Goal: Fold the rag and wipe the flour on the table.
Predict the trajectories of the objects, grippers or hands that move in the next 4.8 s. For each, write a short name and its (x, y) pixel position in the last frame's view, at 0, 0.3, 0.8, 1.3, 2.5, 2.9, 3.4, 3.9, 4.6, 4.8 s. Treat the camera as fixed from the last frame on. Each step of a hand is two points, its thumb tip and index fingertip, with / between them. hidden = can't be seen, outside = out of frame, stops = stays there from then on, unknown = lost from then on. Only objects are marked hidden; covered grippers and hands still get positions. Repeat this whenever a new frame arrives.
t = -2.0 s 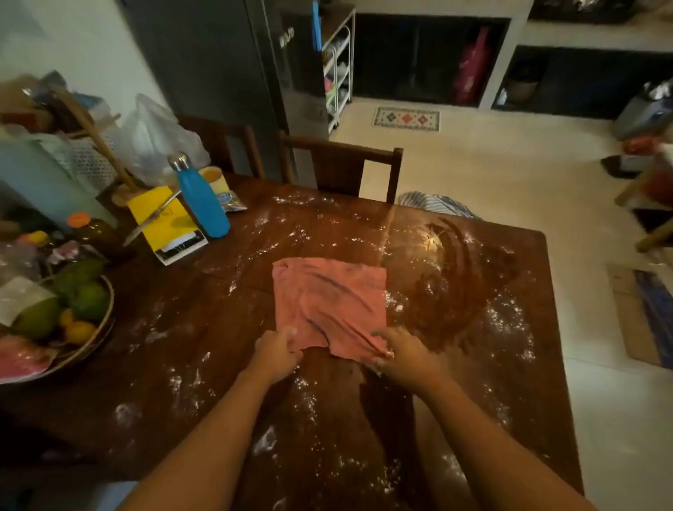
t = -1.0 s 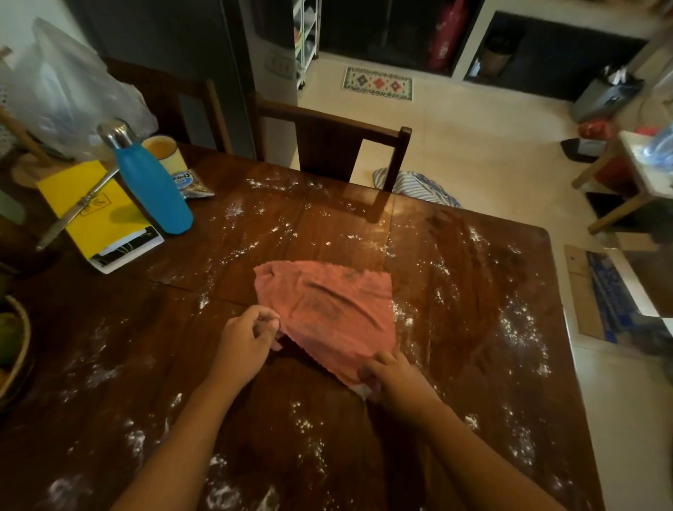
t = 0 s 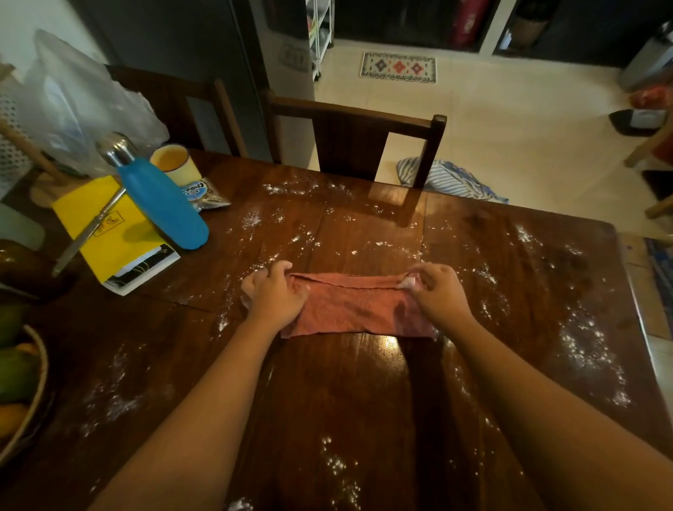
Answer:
pink-orange rag: (355, 307) (350, 305) (359, 303) (384, 300) (390, 350) (373, 415) (384, 434) (403, 471) (381, 502) (402, 461)
left hand: (306, 284)/(289, 267) (306, 309)/(271, 290) (318, 288)/(319, 277) (400, 295)/(410, 270) (296, 375)/(295, 337) (293, 402)/(293, 361) (288, 416)/(287, 376) (291, 430)/(288, 387) (284, 472)/(287, 422) (280, 490)/(283, 436)
right hand: (408, 285)/(403, 269) (400, 327)/(416, 296) (403, 326)/(402, 292) (424, 317)/(422, 291) (372, 360)/(365, 340) (362, 438)/(337, 422) (364, 456)/(347, 430) outside/(380, 463) outside/(359, 510) (393, 484)/(375, 454)

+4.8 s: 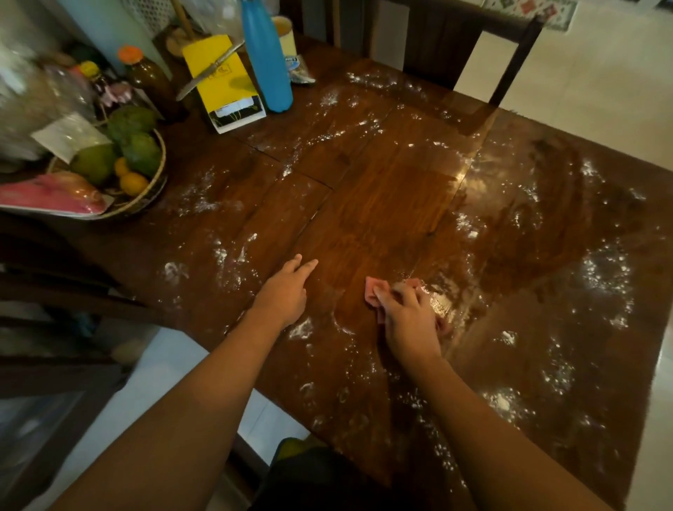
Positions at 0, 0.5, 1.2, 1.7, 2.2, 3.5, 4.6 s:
pink-orange rag: (397, 299) (365, 316) (339, 269) (294, 225) (251, 200) (213, 177) (226, 180)
left hand: (301, 286)/(313, 255) (303, 295)/(312, 265) (234, 255)/(231, 226) (181, 248)/(185, 222) (166, 246)/(166, 221) (165, 244)/(159, 219) (164, 258)/(146, 236)
right hand: (385, 311)/(378, 289) (361, 338)/(338, 318) (354, 280)/(337, 265) (301, 232)/(292, 217) (255, 212)/(245, 194) (209, 186)/(195, 177) (231, 190)/(215, 178)

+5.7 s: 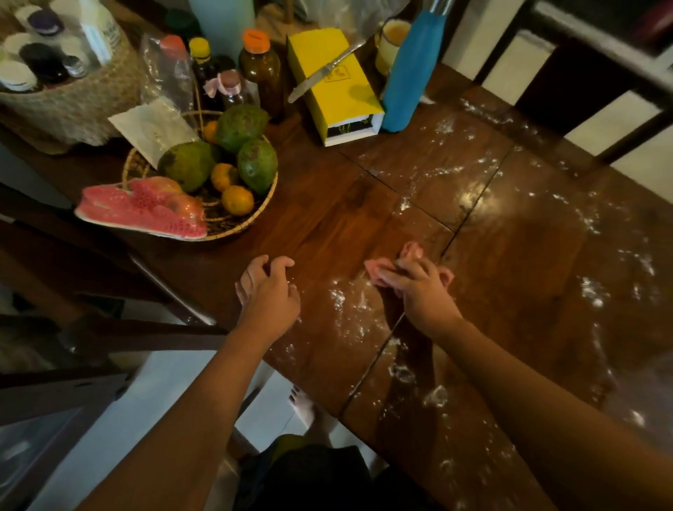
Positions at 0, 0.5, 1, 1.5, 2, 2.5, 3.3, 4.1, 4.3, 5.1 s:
pink-orange rag: (404, 269) (415, 314) (393, 305) (478, 346) (600, 344) (619, 338) (608, 317) (621, 431) (641, 434) outside
left hand: (292, 285)/(291, 261) (353, 278)/(358, 246) (323, 278)/(331, 240) (433, 297)/(438, 273) (475, 342)/(483, 301) (469, 339)/(479, 301) (457, 338)/(478, 302) (456, 338)/(474, 302) (457, 337)/(474, 301) (541, 386)/(545, 346)
right hand: (407, 292)/(380, 270) (409, 334)/(386, 309) (403, 322)/(369, 309) (479, 368)/(454, 351) (587, 353)/(579, 326) (613, 355)/(609, 333) (602, 328)/(596, 310) (603, 442)/(589, 415) (625, 446)/(613, 420) outside

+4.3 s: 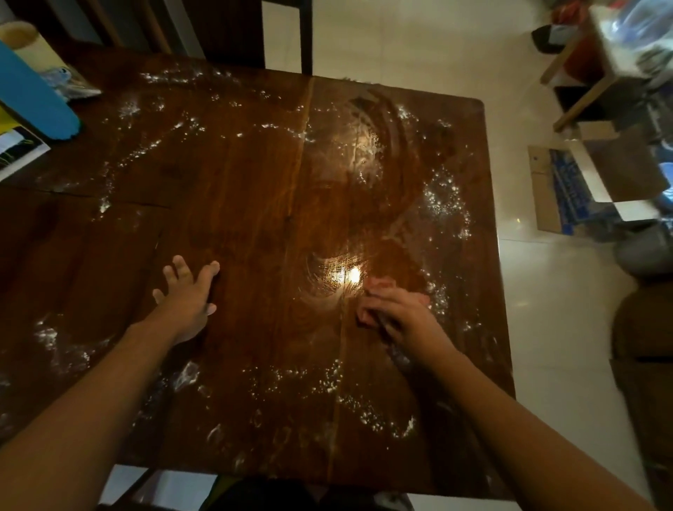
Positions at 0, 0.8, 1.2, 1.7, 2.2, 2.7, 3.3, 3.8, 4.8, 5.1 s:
pink-orange rag: (387, 299) (461, 268) (475, 302) (484, 303) (444, 329) (438, 313) (438, 349) (434, 342) (480, 438) (473, 442)
left hand: (208, 305)/(214, 262) (296, 306)/(291, 268) (295, 308)/(291, 269) (295, 310)/(291, 269) (295, 310)/(292, 270) (296, 309)/(292, 270) (296, 308)/(292, 270) (297, 307)/(291, 269) (313, 332)/(304, 300) (316, 335)/(307, 301)
right hand: (380, 317)/(363, 300) (447, 281)/(440, 262) (473, 319)/(462, 298) (480, 313)/(472, 294) (434, 342)/(424, 321) (430, 329)/(423, 307) (427, 371)/(412, 347) (427, 361)/(416, 336) (490, 467)/(468, 457) (464, 480)/(438, 460)

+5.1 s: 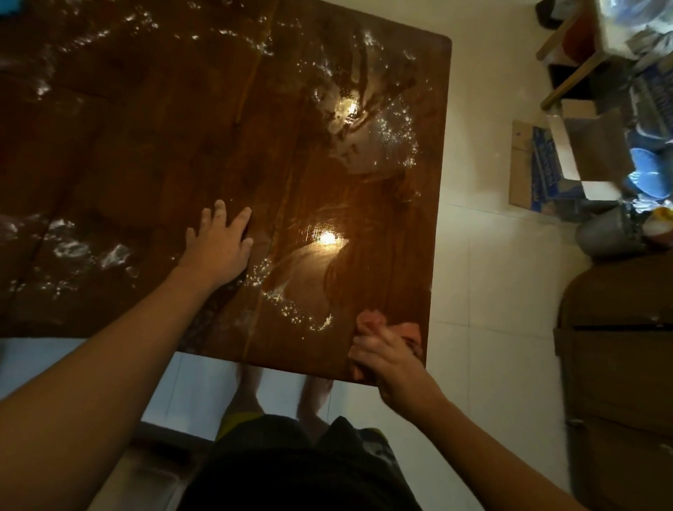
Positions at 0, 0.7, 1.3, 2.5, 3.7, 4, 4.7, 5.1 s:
pink-orange rag: (383, 339) (341, 309) (242, 257) (215, 249) (136, 215) (40, 207) (2, 175) outside
left hand: (249, 234)/(245, 204) (224, 228)/(222, 197) (87, 225)/(67, 199) (1, 268)/outside outside outside outside outside
right hand: (369, 370)/(349, 352) (345, 334)/(324, 325) (252, 267)/(230, 267) (231, 255)/(213, 263) (143, 226)/(133, 211) (44, 228)/(40, 210) (8, 195)/(1, 184) outside

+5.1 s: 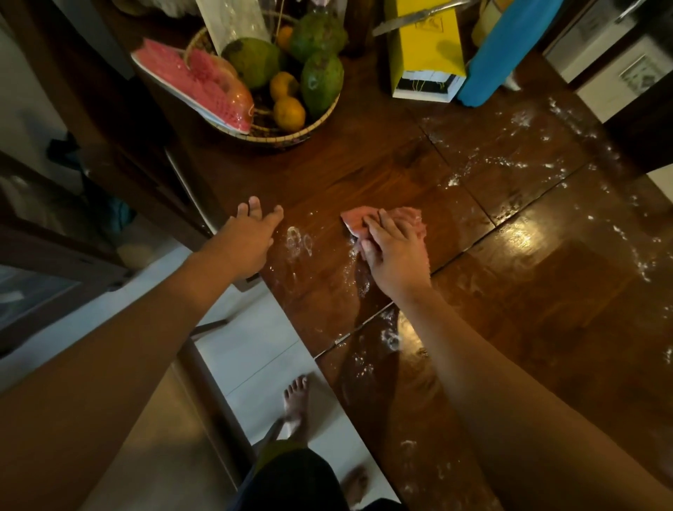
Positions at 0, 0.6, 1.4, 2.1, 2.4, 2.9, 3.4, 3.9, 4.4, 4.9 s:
pink-orange rag: (383, 224) (356, 215) (290, 246) (326, 255) (357, 248) (379, 276) (370, 294) (349, 314) (356, 325) (383, 292)
left hand: (266, 235)/(276, 200) (269, 233)/(277, 200) (245, 228)/(266, 192) (248, 230)/(268, 195) (272, 229)/(269, 193) (295, 247)/(288, 208) (298, 249)/(292, 213) (296, 254)/(295, 217) (297, 257)/(298, 222) (309, 275)/(303, 235)
right hand: (367, 239)/(369, 217) (329, 226)/(330, 207) (302, 267)/(277, 259) (324, 277)/(302, 267) (351, 267)/(337, 251) (373, 299)/(357, 279) (352, 320)/(348, 303) (338, 348)/(323, 339) (348, 353)/(332, 348) (383, 314)/(371, 300)

